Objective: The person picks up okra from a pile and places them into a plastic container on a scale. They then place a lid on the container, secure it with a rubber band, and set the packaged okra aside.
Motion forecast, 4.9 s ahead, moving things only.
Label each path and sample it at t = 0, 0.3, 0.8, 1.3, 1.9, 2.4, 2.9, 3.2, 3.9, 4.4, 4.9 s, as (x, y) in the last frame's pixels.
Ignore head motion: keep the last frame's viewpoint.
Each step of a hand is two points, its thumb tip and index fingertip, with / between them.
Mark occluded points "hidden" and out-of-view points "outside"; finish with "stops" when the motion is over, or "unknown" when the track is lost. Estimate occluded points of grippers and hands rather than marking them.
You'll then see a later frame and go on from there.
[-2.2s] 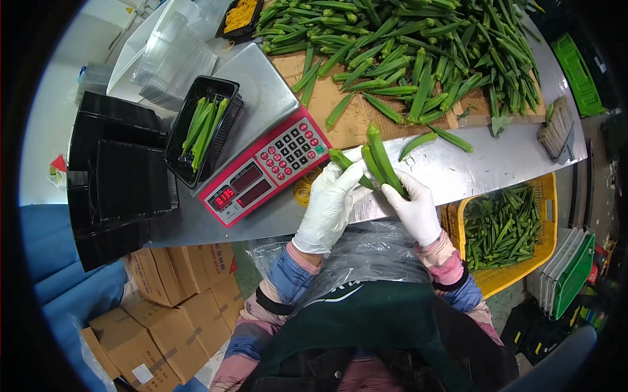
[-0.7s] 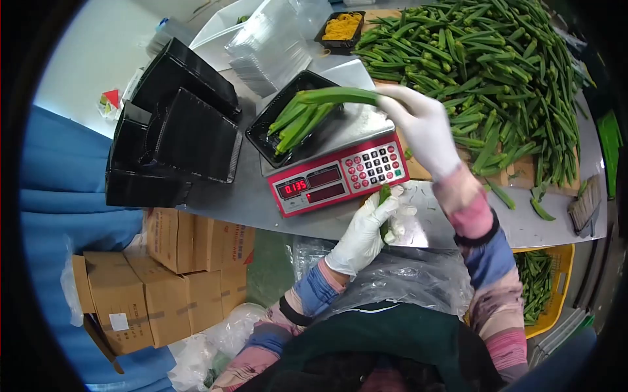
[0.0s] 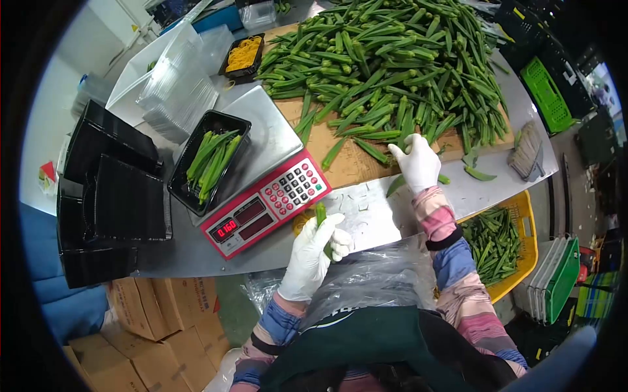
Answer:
okra pod: (323, 227) (330, 229) (333, 224) (314, 229) (186, 197) (328, 230) hidden hidden hidden hidden hidden
long okra pod: (406, 127) (410, 135) (388, 179) (359, 207) (213, 165) (214, 165) (214, 165) (214, 165) hidden hidden hidden
okra pod: hidden hidden hidden hidden hidden (404, 112) (404, 141) (370, 174) (210, 177) stops
left hand: (328, 223)/(338, 219) (335, 224)/(344, 218) (344, 222)/(350, 211) (338, 233)/(327, 216) (194, 192)/(186, 180) (339, 236)/(339, 226) (363, 173)/(366, 160) (344, 196)/(344, 183) (161, 209)/(156, 201) (217, 249)/(232, 257) (266, 245)/(275, 253)
right hand: (389, 150)/(406, 145) (398, 149)/(406, 144) (385, 198)/(367, 179) (365, 208)/(354, 187) (401, 181)/(395, 173) (396, 105)/(405, 110) (419, 138)/(402, 126) (385, 174)/(366, 163) (364, 184)/(353, 183) (363, 171)/(358, 169) (364, 107)/(354, 98)

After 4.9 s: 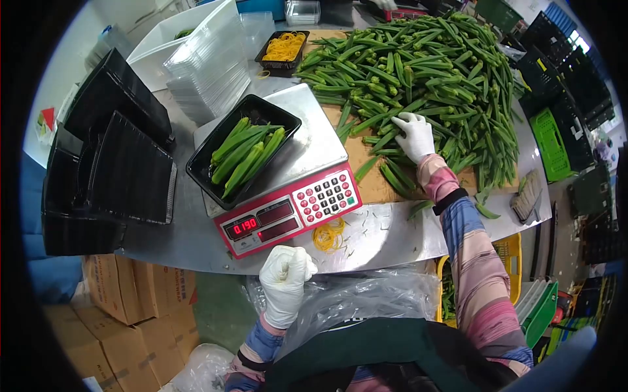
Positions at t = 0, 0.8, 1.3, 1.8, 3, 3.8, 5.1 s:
small okra pod: (400, 124) (379, 203) (391, 209) (438, 212) hidden hidden hidden
curved okra pod: (420, 207) (420, 207) (420, 207) (420, 207) (433, 206) hidden hidden
left hand: (300, 253)/(306, 262) (390, 218)/(396, 204) (381, 218)/(392, 207) (380, 218)/(383, 201) (425, 215)/(425, 205) (489, 276)/(493, 259) (422, 167)/(435, 131)
right hand: (402, 131)/(394, 120) (388, 232)/(374, 232) (397, 226)/(378, 230) (440, 224)/(428, 224) (484, 215)/(491, 208) (511, 272)/(523, 262) (440, 172)/(440, 148)

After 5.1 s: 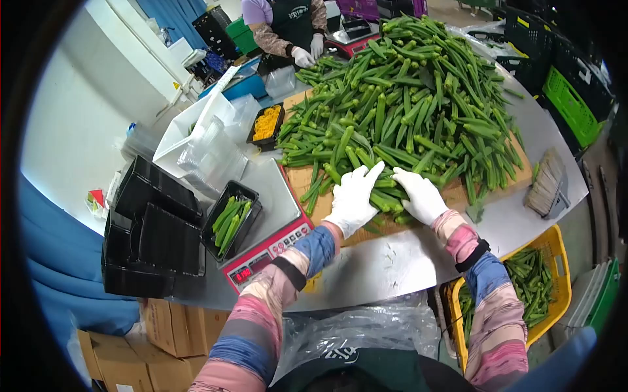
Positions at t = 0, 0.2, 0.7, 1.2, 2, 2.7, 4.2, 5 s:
bunch of okra pods: (383, 186) (382, 221) (383, 202) stops
curved okra pod: hidden (383, 242) (386, 288) (391, 299) (401, 306) (382, 309) hidden hidden
okra pod: hidden hidden (364, 287) (357, 289) (357, 289) (357, 289) (338, 295) (335, 292)
okra pod: hidden hidden (366, 278) (353, 286) stops
slender okra pod: hidden hidden (372, 265) (357, 270) stops
left hand: (379, 202)/(379, 163) (376, 244)/(377, 201) (365, 293)/(362, 259) (353, 292)/(348, 265) (350, 296)/(345, 272) (373, 320)/(380, 308) (339, 294)/(347, 285) (337, 290)/(344, 282)
right hand: (406, 200)/(395, 177) (404, 235)/(393, 216) (410, 263)/(410, 243) (405, 303)/(409, 289) (404, 310)/(411, 305) (397, 312)/(397, 294) (361, 309)/(363, 301) (387, 223)/(384, 202)

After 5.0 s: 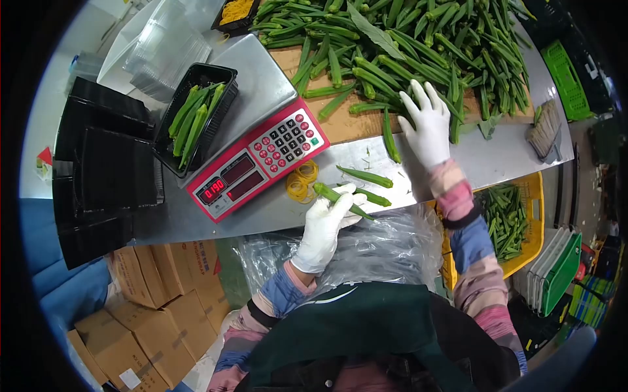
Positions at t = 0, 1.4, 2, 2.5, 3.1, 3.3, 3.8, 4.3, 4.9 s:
okra pod: (342, 201) (327, 190) (302, 188) (302, 192) (339, 209) (356, 213) (325, 210) (338, 208) (344, 206)
okra pod: (369, 196) (369, 196) (369, 196) (369, 196) (369, 196) (415, 209) (383, 175) (352, 223) (356, 225)
slender okra pod: (366, 176) (366, 176) (366, 176) (434, 173) (465, 180) (429, 197) (332, 235) (342, 232) (345, 233)
okra pod: (390, 137) (358, 184) hidden hidden hidden hidden hidden hidden hidden
left hand: (346, 199)/(351, 188) (343, 179)/(348, 168) (322, 175)/(332, 173) (324, 183)/(333, 179) (358, 196)/(371, 191) (364, 202)/(376, 190) (335, 198)/(342, 189) (348, 201)/(360, 188) (357, 205)/(365, 192)
right hand: (403, 118)/(404, 93) (381, 200)/(382, 177) (443, 196)/(446, 182) (448, 187)/(443, 180) (471, 199)/(458, 206) (428, 216)/(414, 219) (397, 193)/(391, 191) (381, 201)/(381, 195) (483, 188)/(501, 179)

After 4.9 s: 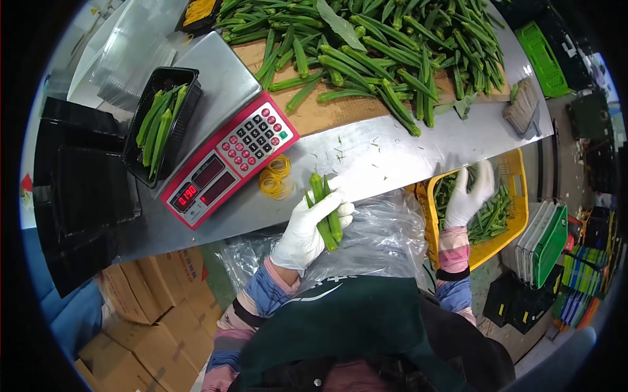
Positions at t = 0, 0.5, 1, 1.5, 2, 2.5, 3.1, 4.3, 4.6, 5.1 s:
okra pod: (320, 199) (320, 204) (320, 206) (318, 199) (302, 197) (293, 192) (178, 192) hidden hidden hidden
okra pod: (334, 218) (334, 223) (335, 225) (333, 217) (319, 214) (311, 215) (216, 212) (288, 178) (327, 161) (349, 148)
slender okra pod: (323, 227) (324, 231) (326, 234) (323, 228) (309, 229) (302, 231) (197, 236) hidden hidden (334, 153)
long okra pod: hidden hidden (404, 88) (384, 77) (368, 102) (316, 201) (199, 184) (146, 113) stops
left hand: (333, 196)/(340, 182) (333, 198)/(338, 187) (332, 201)/(339, 190) (330, 195)/(338, 182) (311, 191)/(322, 176) (299, 187)/(310, 170) (188, 179)/(191, 151) (315, 169)/(301, 143) (303, 188)/(276, 156) (76, 88)/(81, 80)
right hand: (463, 169)/(481, 158) (442, 128)/(452, 115) (398, 98)/(400, 84) (410, 98)/(392, 100) (390, 129)/(363, 133) (347, 193)/(341, 199) (318, 203)/(310, 199) (314, 203)/(315, 175) (335, 177)/(330, 156) (359, 167)/(362, 136)

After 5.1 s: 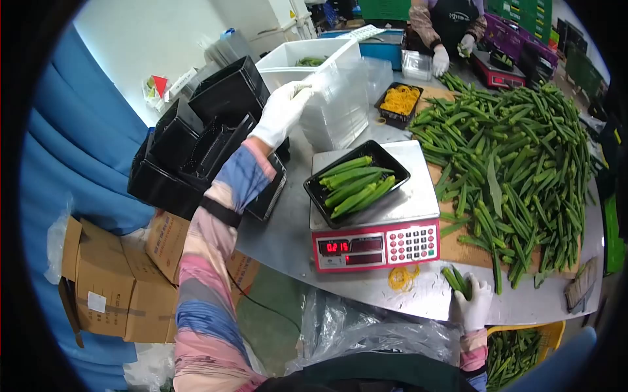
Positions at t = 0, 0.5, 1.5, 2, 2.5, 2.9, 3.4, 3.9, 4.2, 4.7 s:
left hand: (309, 93)/(311, 89) (332, 81)/(327, 80) (332, 83)/(329, 84) (337, 87)/(337, 85) (346, 80)/(343, 79) (349, 74)/(344, 76) (345, 76)/(342, 78) (353, 82)/(348, 82) (348, 84)/(344, 83) (322, 75)/(323, 79)

